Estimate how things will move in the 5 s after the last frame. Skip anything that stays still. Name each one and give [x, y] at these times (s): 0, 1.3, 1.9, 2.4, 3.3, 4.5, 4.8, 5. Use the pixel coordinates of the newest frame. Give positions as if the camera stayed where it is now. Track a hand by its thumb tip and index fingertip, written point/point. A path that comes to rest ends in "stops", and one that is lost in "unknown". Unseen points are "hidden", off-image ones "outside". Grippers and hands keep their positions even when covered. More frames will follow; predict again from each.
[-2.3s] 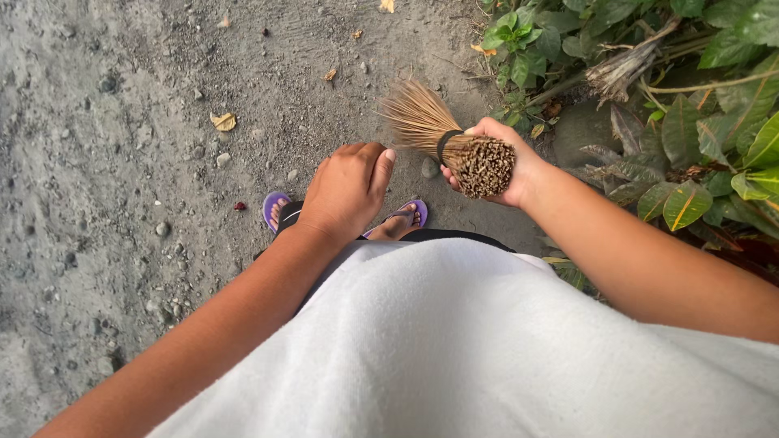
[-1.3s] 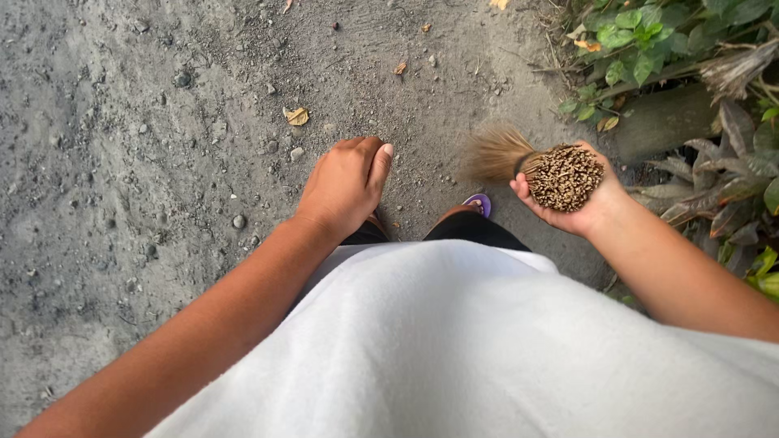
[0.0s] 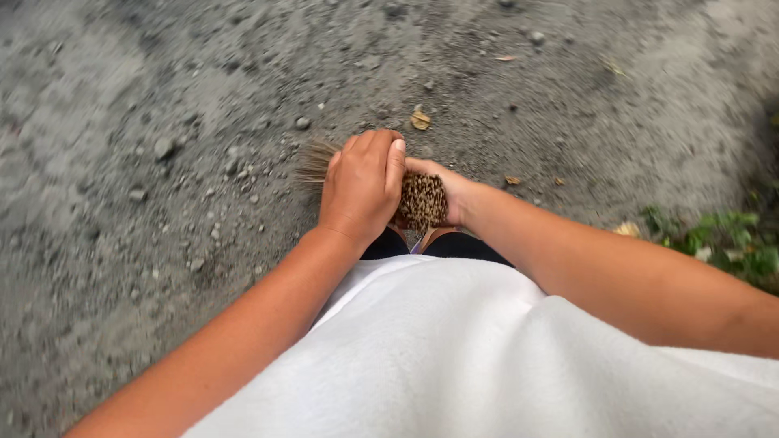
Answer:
brown stick broom: [411, 197] [469, 179] [422, 347] [387, 303] [280, 218] [228, 109] [61, 235] [59, 262]
left hand: [400, 143]/[398, 146] [416, 255]/[415, 248] [355, 404]/[357, 385] outside [218, 399]/[231, 388] [52, 271]/[76, 264] outside outside
right hand: [400, 158]/[382, 178] [471, 160]/[464, 179] [392, 333]/[402, 357] [376, 303]/[380, 299] [267, 189]/[273, 218] [207, 96]/[222, 109] [36, 215]/[55, 238] [21, 252]/[31, 271]

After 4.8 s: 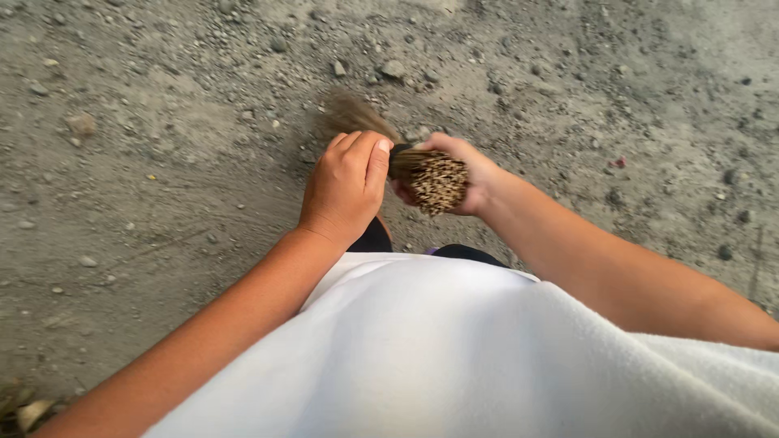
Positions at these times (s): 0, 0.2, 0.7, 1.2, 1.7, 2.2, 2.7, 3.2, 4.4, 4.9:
brown stick broom: [411, 165] [364, 151] [472, 74] outside outside outside outside outside outside outside
left hand: [384, 145]/[385, 153] [332, 81]/[334, 95] [280, 11]/[287, 31] outside outside outside outside outside outside outside
right hand: [425, 143]/[402, 158] [357, 115]/[341, 130] [467, 63]/[461, 76] outside outside outside outside outside outside outside

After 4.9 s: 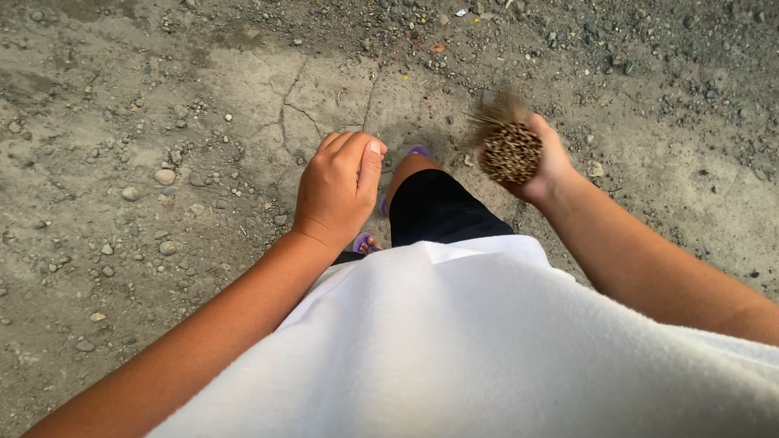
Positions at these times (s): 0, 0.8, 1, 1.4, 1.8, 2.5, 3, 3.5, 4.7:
brown stick broom: [506, 140] [544, 29] [575, 8] outside outside outside outside outside outside
left hand: [376, 145]/[378, 154] outside outside outside outside outside outside outside outside
right hand: [534, 119]/[500, 128] [579, 9]/[542, 26] outside outside outside outside outside outside outside

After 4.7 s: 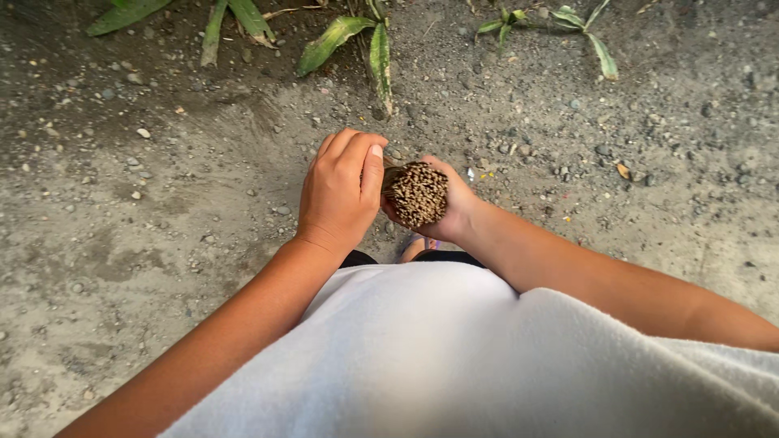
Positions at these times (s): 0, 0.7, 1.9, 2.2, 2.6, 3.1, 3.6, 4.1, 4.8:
brown stick broom: [411, 191] [510, 193] [419, 277] [360, 287] [445, 284] [578, 287] [530, 288] [602, 271] [404, 181]
left hand: [375, 149]/[381, 146] [361, 171]/[369, 163] [233, 298]/[250, 282] [276, 304]/[290, 287] [378, 319]/[386, 301] [510, 297]/[513, 282] [543, 297]/[543, 285] [524, 258]/[525, 252] [356, 116]/[364, 117]
right hand: [419, 161]/[395, 170] [531, 175]/[503, 180] [432, 267]/[411, 267] [382, 277]/[361, 283] [475, 268]/[447, 276] [598, 272]/[565, 272] [560, 273]/[529, 282] [624, 259]/[591, 255] [426, 163]/[399, 171]

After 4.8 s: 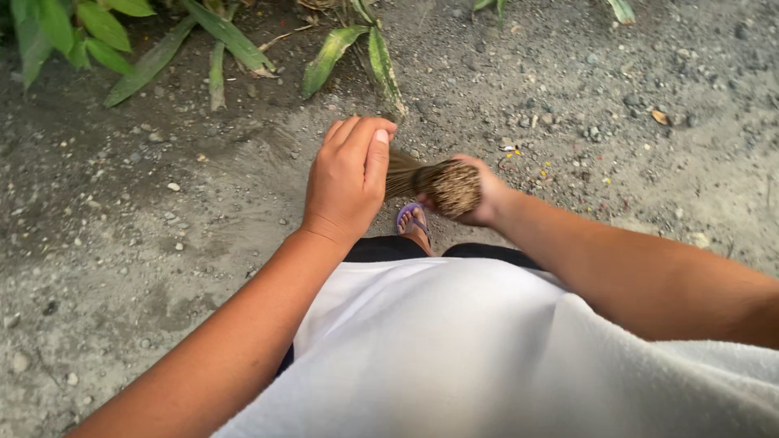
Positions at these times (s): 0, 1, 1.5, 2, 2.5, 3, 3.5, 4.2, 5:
brown stick broom: [432, 181] [405, 151] [534, 143] [525, 150] [743, 156] [683, 180] outside [730, 99] [642, 46]
left hand: [382, 133]/[389, 132] [361, 95]/[370, 98] [412, 103]/[418, 112] [529, 71]/[529, 82] [746, 69]/[731, 82] outside outside outside outside
right hand: [451, 159]/[424, 172] [399, 129]/[376, 135] [566, 130]/[527, 136] [550, 137]/[518, 137] [770, 151]/[733, 151] [730, 169]/[681, 171] outside outside/[734, 101] [648, 20]/[625, 14]

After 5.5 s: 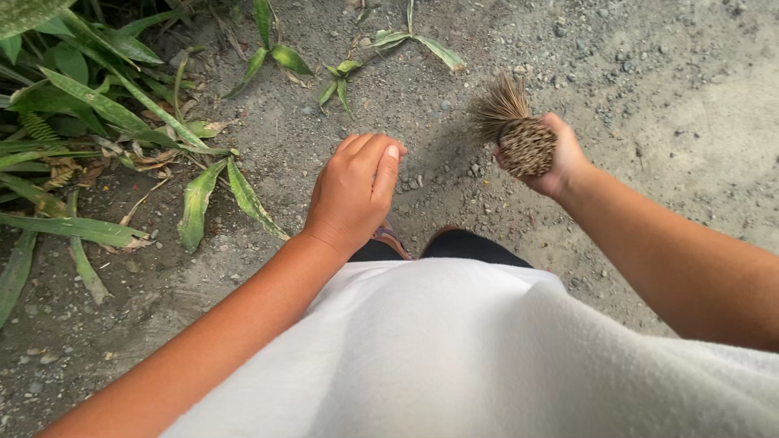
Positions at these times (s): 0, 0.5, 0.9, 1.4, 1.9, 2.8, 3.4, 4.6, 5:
brown stick broom: [515, 131] [407, 139] [541, 77] outside [542, 11] [607, 43] [687, 118] [697, 61] [666, 17]
left hand: [393, 149]/[400, 155] [388, 113]/[393, 121] [430, 42]/[433, 54] outside outside outside outside outside outside
right hand: [542, 117]/[507, 124] [411, 114]/[391, 122] [573, 56]/[540, 60] outside outside/[539, 11] [645, 33]/[607, 41] [727, 132]/[691, 114] [726, 70]/[696, 59] [692, 26]/[690, 2]

